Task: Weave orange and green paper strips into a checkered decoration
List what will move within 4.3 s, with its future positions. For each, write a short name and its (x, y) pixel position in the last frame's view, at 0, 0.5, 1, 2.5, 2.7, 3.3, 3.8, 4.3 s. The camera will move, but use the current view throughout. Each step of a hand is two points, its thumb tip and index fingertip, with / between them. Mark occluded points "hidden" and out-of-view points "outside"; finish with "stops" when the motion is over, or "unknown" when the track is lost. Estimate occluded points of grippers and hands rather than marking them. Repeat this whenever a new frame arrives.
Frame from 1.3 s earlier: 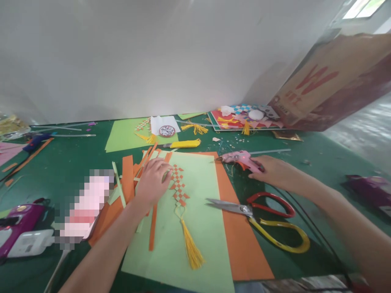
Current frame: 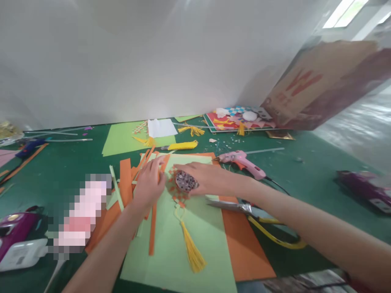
small round tub of googly eyes: (185, 181) (189, 181) (189, 181) (152, 201) (153, 201) (166, 187) (160, 181) (182, 187)
pink hot glue gun: (241, 160) (244, 158) (261, 150) (261, 156) stops
woven checkered decoration with yellow tassel: (179, 200) (179, 200) (179, 200) (182, 213) (183, 211) (183, 211) (191, 224) (191, 224)
left hand: (159, 172)/(165, 158) (165, 170)/(167, 158) (170, 170)/(169, 159) (156, 211)/(147, 183) (155, 211)/(150, 184) (170, 198)/(162, 168) (164, 192)/(157, 163) (181, 201)/(181, 171)
right hand: (188, 192)/(173, 165) (255, 167)/(259, 173) (268, 157)/(275, 166) (193, 226)/(179, 207) (214, 205)/(205, 190) (209, 206)/(200, 189) (204, 234)/(190, 210) (205, 177)/(200, 178)

